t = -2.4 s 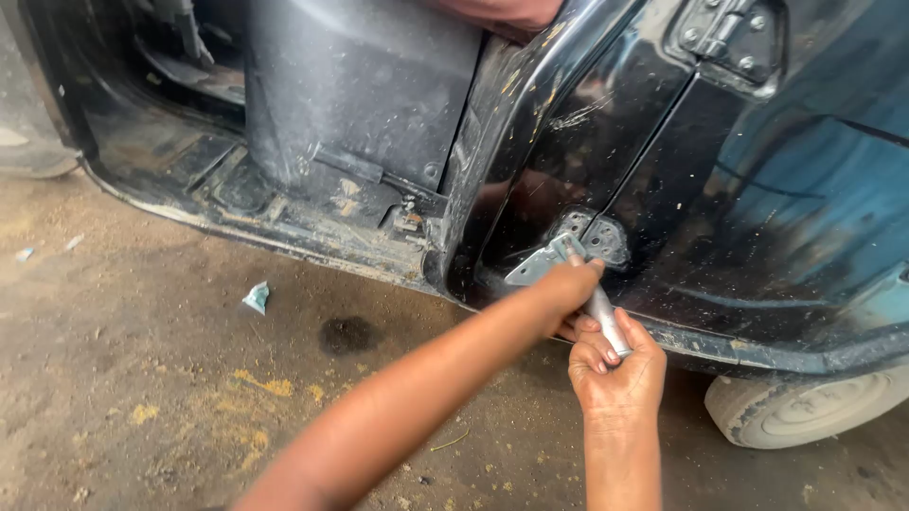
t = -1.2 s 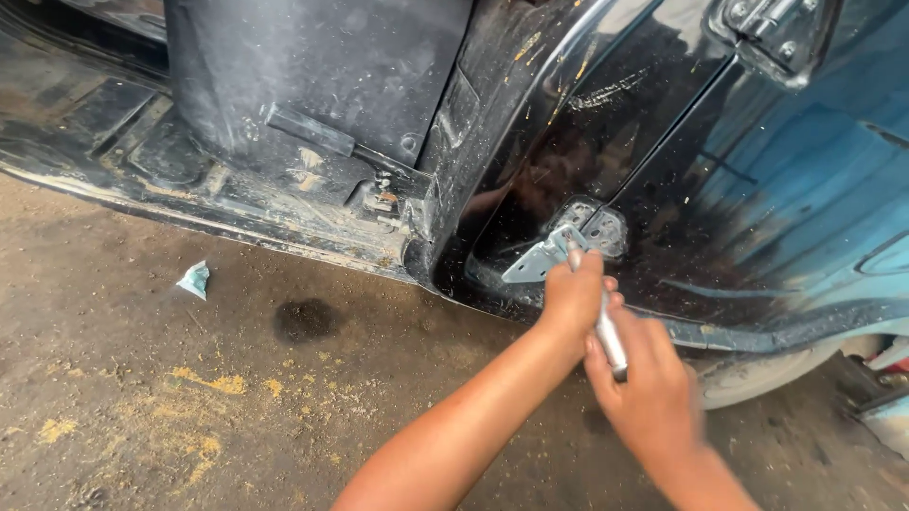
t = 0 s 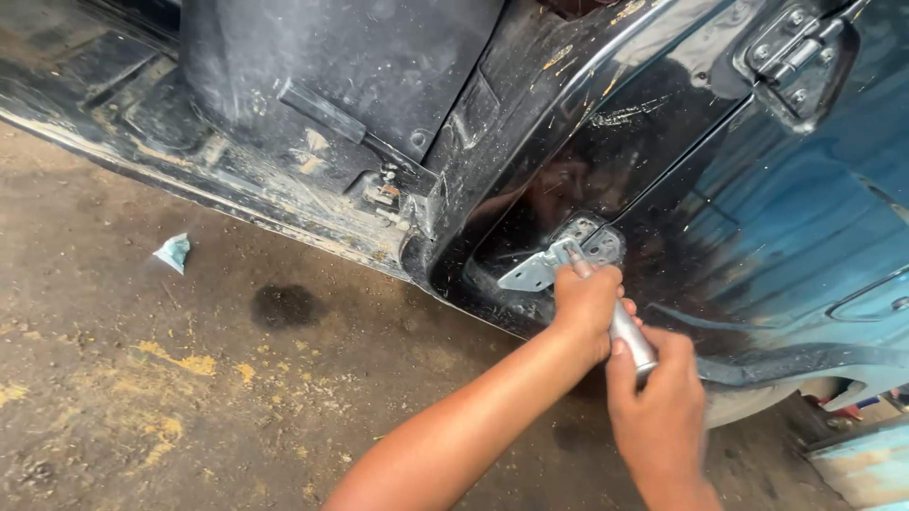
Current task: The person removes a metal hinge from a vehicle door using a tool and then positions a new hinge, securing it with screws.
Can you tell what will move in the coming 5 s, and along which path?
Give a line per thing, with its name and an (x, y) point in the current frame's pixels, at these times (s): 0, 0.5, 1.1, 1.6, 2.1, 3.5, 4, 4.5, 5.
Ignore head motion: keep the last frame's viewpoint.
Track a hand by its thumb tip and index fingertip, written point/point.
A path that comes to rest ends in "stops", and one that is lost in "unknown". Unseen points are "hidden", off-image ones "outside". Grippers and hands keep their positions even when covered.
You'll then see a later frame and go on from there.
silver cylindrical impact screwdriver: (615, 312) (610, 322) (619, 329) (626, 337) (619, 330) (618, 336) (618, 334) (606, 333) (664, 333)
silver metal hinge: (544, 265) (544, 265) (544, 265) (556, 267) (594, 245) (609, 250) (604, 251) (591, 257) (638, 261)
left hand: (618, 273)/(601, 269) (612, 273)/(607, 277) (642, 295)/(626, 297) (632, 288)/(625, 294) (622, 278)/(622, 287) (630, 285)/(634, 292) (626, 279)/(624, 286) (622, 284)/(603, 291) (680, 289)/(664, 295)
right hand: (620, 345)/(647, 331) (602, 344)/(639, 313) (643, 352)/(612, 364) (534, 288)/(563, 286) (622, 293)/(650, 258) (640, 291)/(658, 268) (631, 309)/(647, 280) (655, 301)/(646, 276) (678, 325)/(683, 289)

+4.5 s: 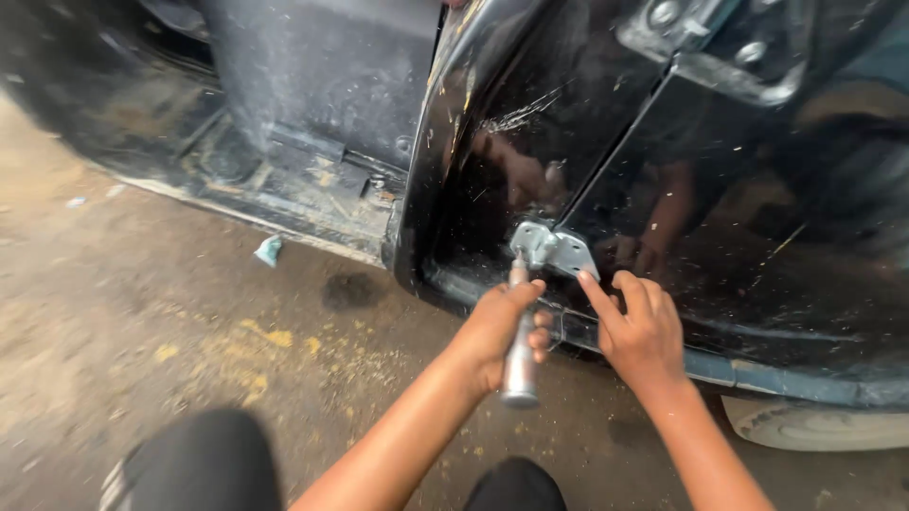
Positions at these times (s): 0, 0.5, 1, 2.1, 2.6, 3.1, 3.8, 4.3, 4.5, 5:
silver cylindrical impact screwdriver: (520, 335) (588, 342) (565, 353) (606, 339) (574, 327) (558, 324) (547, 325) (557, 343) (560, 337) (548, 346)
silver metal hinge: (551, 250) (612, 257) (571, 254) (547, 263) stops
left hand: (541, 282)/(530, 289) (610, 291)/(599, 296) (575, 287)/(578, 294) (604, 280)/(588, 284) (578, 274)/(574, 283) (572, 282)/(552, 295) (571, 285)/(562, 294) (578, 294)/(567, 300) (566, 276)/(574, 296) (571, 292)/(564, 306)
right hand: (609, 303)/(584, 273) (629, 334)/(638, 290) (578, 353)/(596, 288) (612, 389)/(641, 336) (584, 376)/(575, 355) (545, 374)/(534, 367) (542, 360)/(523, 367) (561, 374)/(546, 371) (579, 362)/(542, 365) (558, 369)/(523, 369)

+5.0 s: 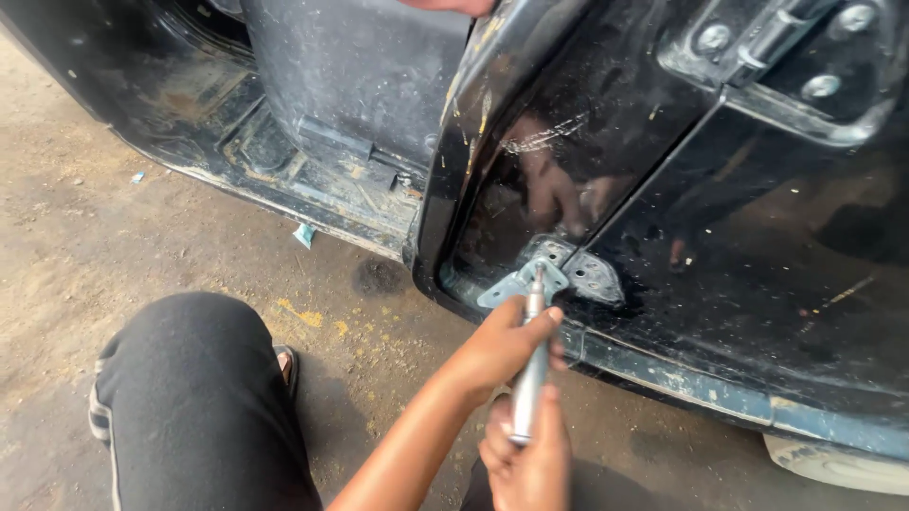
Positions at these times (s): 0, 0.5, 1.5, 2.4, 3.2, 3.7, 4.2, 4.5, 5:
silver cylindrical impact screwdriver: (531, 362) (536, 357) (538, 360) (528, 367) (526, 368) (519, 367) (514, 370) (511, 373) (510, 390)
silver metal hinge: (524, 284) (524, 284) (524, 284) (524, 284) (557, 288) (560, 284) (567, 295) stops
left hand: (557, 310)/(552, 320) (567, 315)/(548, 318) (561, 315)/(555, 324) (554, 316)/(551, 314) (555, 313)/(557, 319) (553, 314)/(555, 314) (550, 318)/(549, 322) (555, 328)/(552, 329) (551, 342)/(557, 343)
right hand: (540, 386)/(506, 383) (556, 388)/(519, 375) (559, 376)/(534, 372) (564, 358)/(503, 358) (534, 316)/(569, 309) (544, 326)/(570, 307) (571, 312)/(642, 306) (761, 324)/(752, 313) (552, 323)/(596, 309)

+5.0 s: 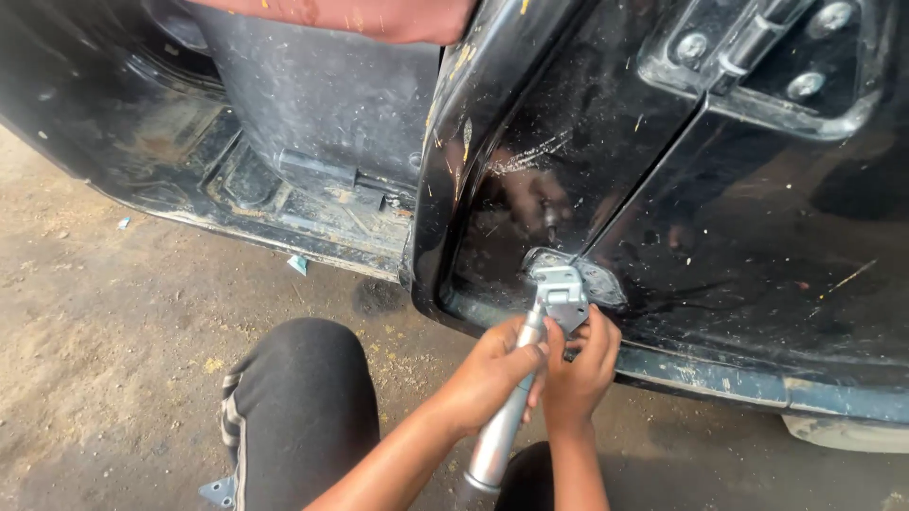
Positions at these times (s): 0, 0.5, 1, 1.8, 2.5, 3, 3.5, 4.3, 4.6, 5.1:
silver cylindrical impact screwdriver: (510, 397) (507, 399) (509, 399) (463, 438) (442, 456) stops
silver metal hinge: (562, 297) (560, 280) (558, 284) (553, 292) (533, 298) (564, 345) (555, 340) hidden hidden hidden
small dark screw: hidden hidden hidden hidden hidden hidden hidden (352, 424) (352, 424) (374, 406)
left hand: (545, 345)/(551, 345) (546, 348)/(552, 347) (548, 345)/(547, 347) (455, 456)/(453, 451) (488, 333)/(494, 290) (519, 318)/(547, 291) (515, 320)/(518, 298) (462, 335)/(461, 329) (474, 333)/(473, 327) (476, 322)/(477, 316)
right hand: (547, 324)/(589, 305) (573, 305)/(592, 279) (587, 303)/(602, 280) (584, 313)/(605, 290) (554, 301)/(571, 279) (580, 332)/(610, 309) (581, 330)/(609, 307) (557, 369)/(587, 373) (411, 449)/(447, 456) (439, 419)/(439, 396)

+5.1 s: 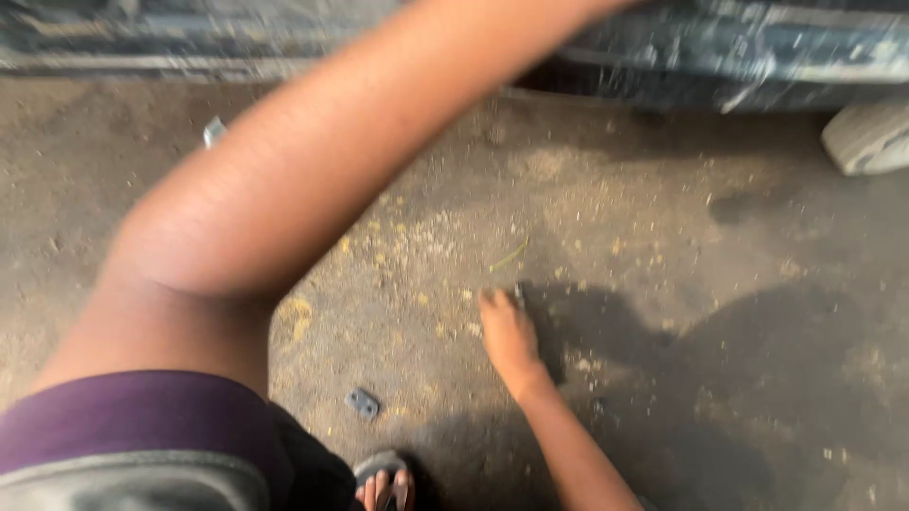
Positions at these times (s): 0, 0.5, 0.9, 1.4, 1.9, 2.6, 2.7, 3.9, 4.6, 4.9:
small dark screw: (617, 219) (822, 48) outside outside outside outside outside outside outside outside
left hand: (590, 122)/(591, 111) outside outside outside outside outside outside outside outside outside
right hand: (493, 316)/(482, 292) (670, 221)/(676, 199) outside (809, 78)/(826, 78) outside outside outside outside outside outside

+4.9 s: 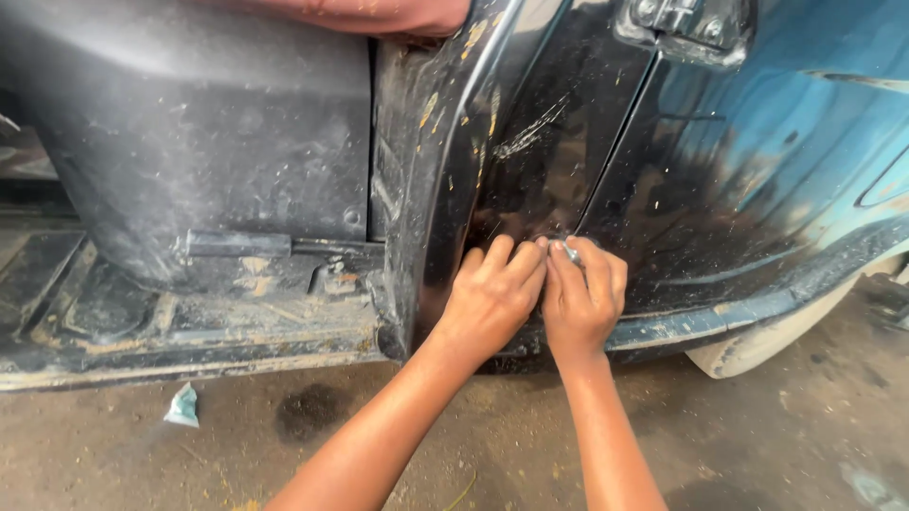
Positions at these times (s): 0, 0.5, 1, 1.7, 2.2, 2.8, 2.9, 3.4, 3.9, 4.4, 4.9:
silver metal hinge: (565, 254) (547, 246) (549, 248) (544, 247) (554, 252) (553, 246) (555, 250) (555, 233) (551, 238) (551, 256) (565, 258)
left hand: (532, 273)/(539, 239) (524, 270)/(532, 243) (527, 276)/(530, 259) (526, 271)/(531, 241) (527, 269)/(532, 241) (527, 271)/(530, 249) (530, 268)/(534, 241) (531, 256)/(535, 233) (530, 265)/(537, 234) (518, 275)/(530, 255) (535, 276)/(542, 250)
right hand: (550, 252)/(554, 244) (550, 250)/(550, 243) (552, 255)/(553, 242) (545, 253)/(543, 245) (548, 252)/(547, 245) (553, 251)/(556, 244) (550, 251)/(551, 246) (547, 236)/(549, 229) (552, 237)/(553, 234) (544, 254)/(557, 240) (551, 252)/(643, 192)

